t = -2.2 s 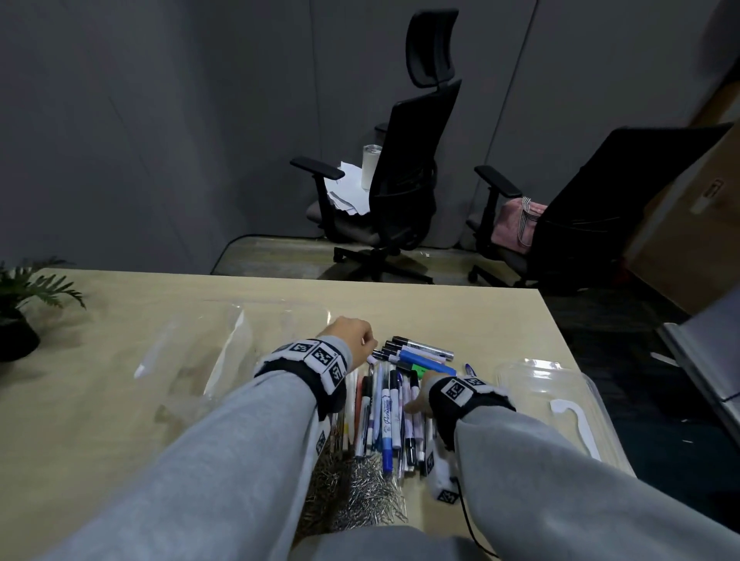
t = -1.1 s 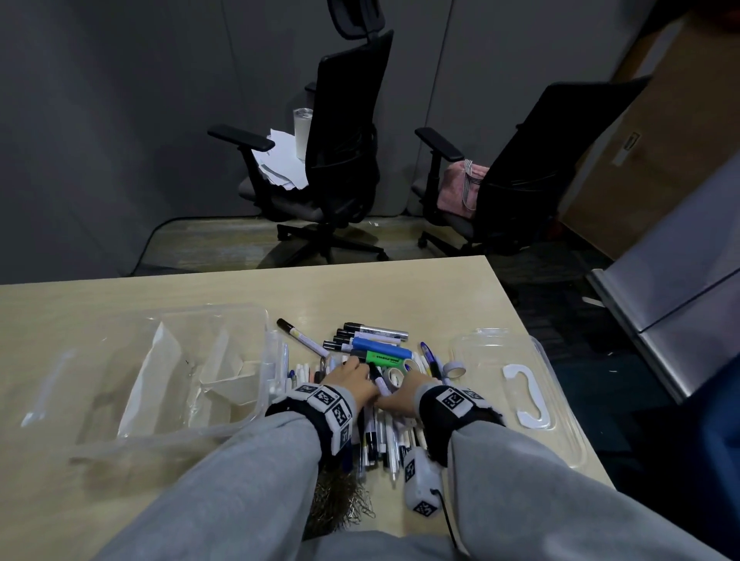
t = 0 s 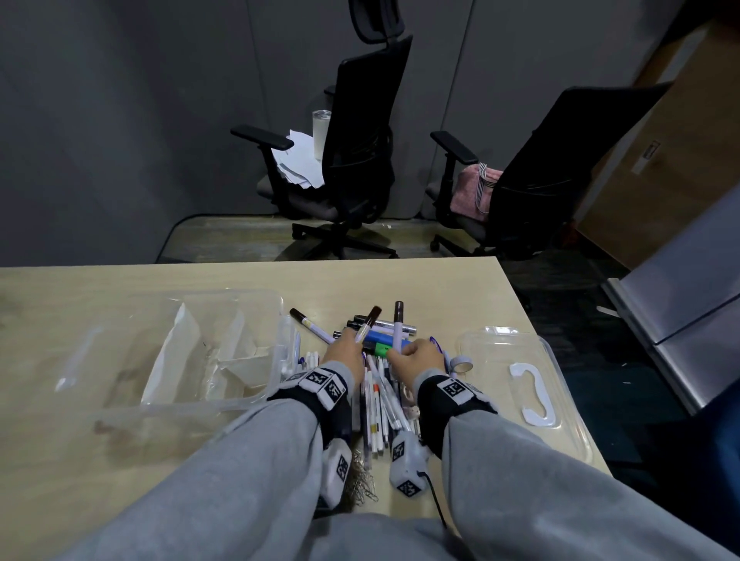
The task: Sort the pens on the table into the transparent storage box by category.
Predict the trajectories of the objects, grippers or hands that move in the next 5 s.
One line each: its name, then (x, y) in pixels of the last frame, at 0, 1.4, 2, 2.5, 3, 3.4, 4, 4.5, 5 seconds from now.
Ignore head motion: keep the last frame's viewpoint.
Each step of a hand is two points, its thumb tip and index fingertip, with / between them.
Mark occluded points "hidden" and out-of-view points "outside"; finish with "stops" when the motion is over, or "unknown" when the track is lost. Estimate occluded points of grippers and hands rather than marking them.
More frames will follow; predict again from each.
bunch of black-capped white markers: hidden (348, 361) (349, 338) (325, 338) (264, 296) (174, 319) (200, 349) (201, 357) (203, 366)
white marker with black cap: hidden hidden hidden hidden hidden hidden hidden (282, 295) (191, 347)
left hand: (357, 345)/(354, 339) (338, 376)/(332, 388) (357, 342)/(357, 364) (339, 360)/(319, 345) (276, 305)/(271, 305) (189, 326)/(190, 328) (203, 340)/(197, 352) (179, 332)/(185, 327) (145, 348)/(157, 353)
right hand: (393, 353)/(402, 362) (351, 356)/(364, 363) (363, 329)/(364, 351) (359, 415)/(343, 401) (334, 383)/(335, 377) (328, 385)/(331, 368) (316, 387)/(337, 366) (269, 277)/(279, 289) (172, 346)/(187, 354)

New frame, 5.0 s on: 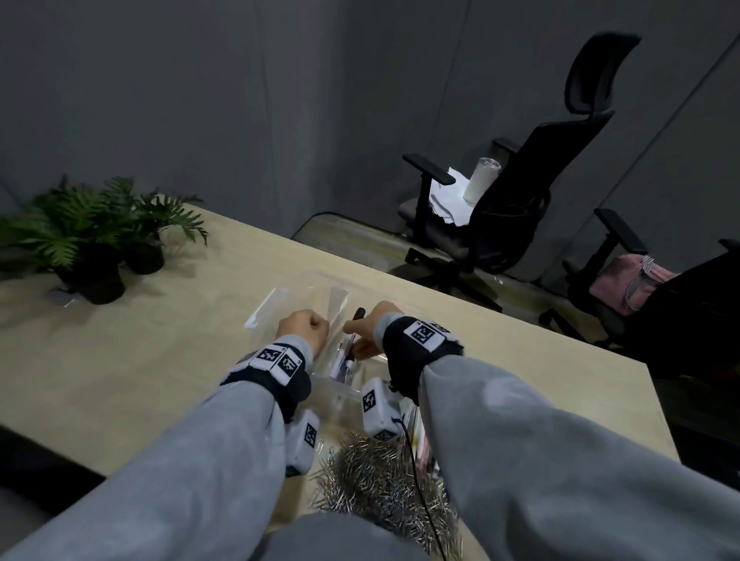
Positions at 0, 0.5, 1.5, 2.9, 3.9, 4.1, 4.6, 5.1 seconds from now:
white marker with black cap: (350, 335) (357, 363) hidden hidden hidden hidden hidden hidden
white marker with blue cap: hidden hidden (454, 465) (447, 323) (447, 337) (449, 337) (449, 336) (388, 305)
small tape roll: hidden hidden hidden hidden (550, 495) (544, 496) (588, 505) (588, 505)
left hand: (321, 322)/(326, 330) (336, 328)/(338, 325) (375, 327)/(381, 312) (450, 330)/(443, 349) (447, 343)/(430, 355) (448, 343)/(432, 355) (448, 341)/(432, 355) (387, 317)/(376, 316)
right hand: (343, 330)/(354, 342) (417, 327)/(412, 330) (450, 430)/(469, 427) (504, 418)/(512, 416) (552, 480)/(560, 482) (534, 492)/(537, 490) (486, 472)/(502, 454) (487, 454)/(504, 451)

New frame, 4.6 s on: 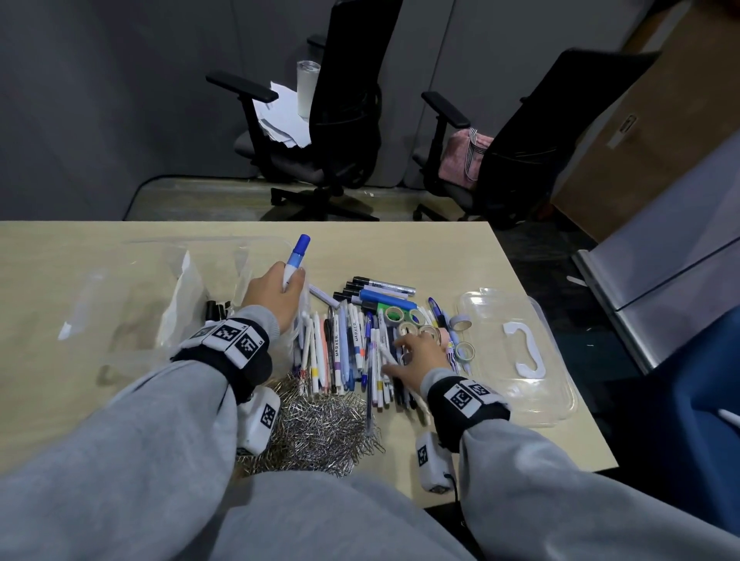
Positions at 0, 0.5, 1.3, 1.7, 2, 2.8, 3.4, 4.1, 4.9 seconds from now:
white marker with blue cap: (295, 260) (220, 253) (225, 263) (220, 262) (219, 258) (215, 256) (217, 253) (212, 274) hidden
bunch of black-capped markers: (380, 288) (380, 288) (380, 288) (369, 284) (372, 277) (376, 248) (350, 239) (304, 203) (217, 313)
left hand: (300, 266)/(290, 286) (226, 267)/(217, 271) (226, 276)/(221, 274) (223, 275)/(217, 265) (222, 270)/(216, 262) (218, 266)/(217, 259) (223, 261)/(221, 254) (216, 284)/(218, 284) (194, 298)/(194, 292)
right hand: (383, 367)/(393, 345) (379, 352)/(394, 342) (389, 281)/(391, 274) (379, 288)/(380, 281) (381, 286)/(384, 283) (394, 268)/(396, 256) (368, 254)/(363, 238) (294, 205)/(304, 203) (207, 270)/(222, 286)

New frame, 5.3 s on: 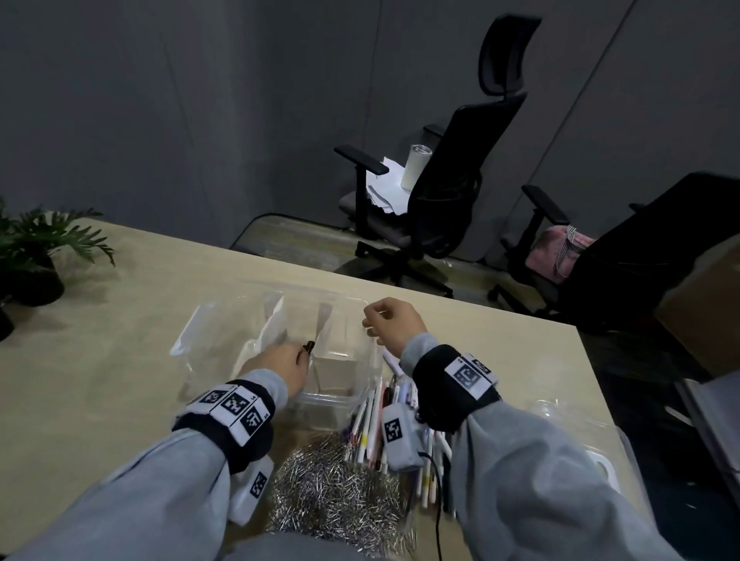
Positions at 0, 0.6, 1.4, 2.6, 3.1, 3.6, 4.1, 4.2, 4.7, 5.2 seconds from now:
white marker with black cap: (392, 362) (392, 362) (393, 355) (268, 316) hidden hidden hidden hidden hidden hidden
left hand: (303, 349)/(299, 368) (305, 331)/(311, 324) (305, 330)/(313, 326) (269, 332)/(273, 329) (294, 345)/(283, 324) (295, 344)/(296, 339) (293, 342)/(296, 342) (295, 342)/(299, 342) (406, 356)/(419, 360) (401, 392)/(392, 391)
right hand: (369, 310)/(364, 314) (419, 357)/(415, 355) (397, 355)/(407, 368) (298, 295)/(323, 295) (453, 321)/(458, 312) (461, 440)/(461, 436) (448, 451)/(462, 454) (451, 449)/(464, 453) (458, 452)/(476, 424) (442, 420)/(448, 418)

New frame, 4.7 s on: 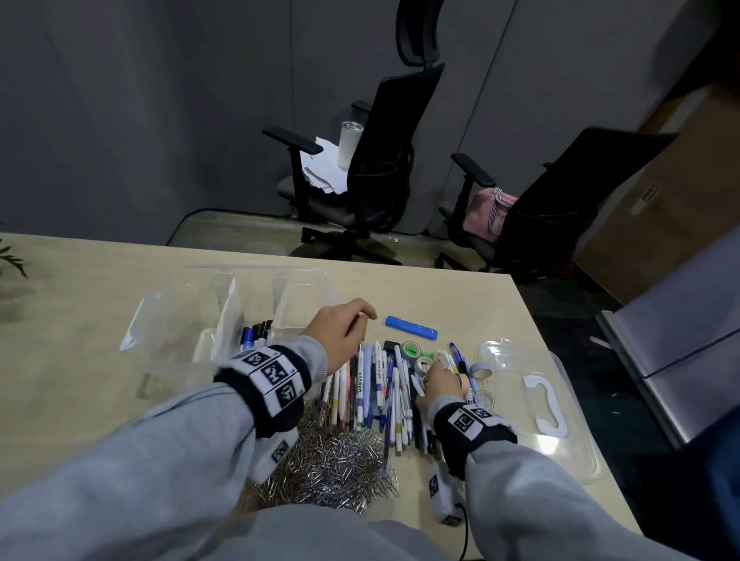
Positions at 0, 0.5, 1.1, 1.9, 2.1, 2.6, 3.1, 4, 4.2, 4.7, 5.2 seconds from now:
small bunch of white pens: hidden hidden hidden hidden hidden (362, 362) (381, 374) (192, 272) (176, 296) (190, 294) (163, 293)
bunch of white and blue pens: hidden hidden hidden hidden hidden (391, 382) (399, 391) (343, 240) (260, 241) (236, 266) (219, 294)
left hand: (363, 314)/(375, 316) (364, 352)/(356, 354) (356, 376)/(348, 361) (354, 372)/(349, 366) (352, 375)/(344, 357) (375, 381)/(355, 366) (390, 382)/(375, 381) (206, 264)/(194, 281) (187, 288)/(178, 296) (204, 293)/(192, 299) (168, 286)/(168, 300)
right hand: (423, 397)/(435, 370) (405, 372)/(410, 369) (392, 382)/(408, 374) (404, 366)/(408, 374) (402, 370)/(410, 374) (382, 397)/(393, 395) (388, 398)/(407, 402) (337, 227)/(345, 254) (245, 227)/(256, 252) (217, 252)/(230, 271) (190, 289)/(217, 292)

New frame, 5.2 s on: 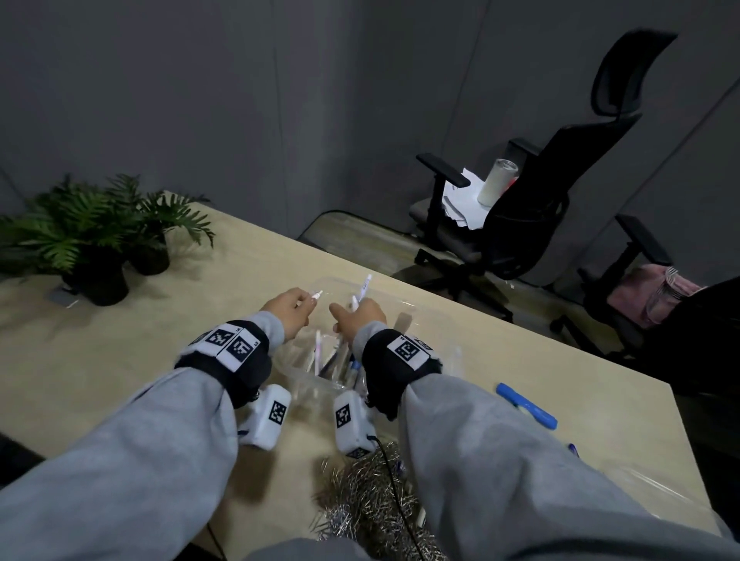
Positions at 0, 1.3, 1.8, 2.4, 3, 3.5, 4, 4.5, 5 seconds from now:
small bunch of white pens: (310, 301) (304, 302) (329, 303) (327, 360) (327, 360) (327, 360) (327, 360) (327, 360) hidden
bunch of white and blue pens: (353, 315) (335, 362) (335, 362) (335, 362) (335, 362) (335, 362) (335, 362) (335, 362) hidden
bunch of blue, white and black pens: hidden hidden hidden hidden (508, 498) (492, 463) (500, 461) (524, 454) (412, 351)
left hand: (315, 295)/(311, 307) (306, 304)/(316, 292) (329, 289)/(336, 297) (330, 322)/(318, 308) (399, 348)/(399, 331) (390, 349)/(394, 341) (388, 350)/(393, 345) (390, 347)/(393, 322) (427, 324)/(437, 332)
right hand: (330, 304)/(350, 311) (310, 319)/(321, 333) (315, 331)/(320, 332) (351, 326)/(363, 357) (504, 474)/(521, 483) (474, 463)/(527, 462) (477, 480)/(506, 478) (510, 444)/(519, 448) (400, 349)/(400, 336)

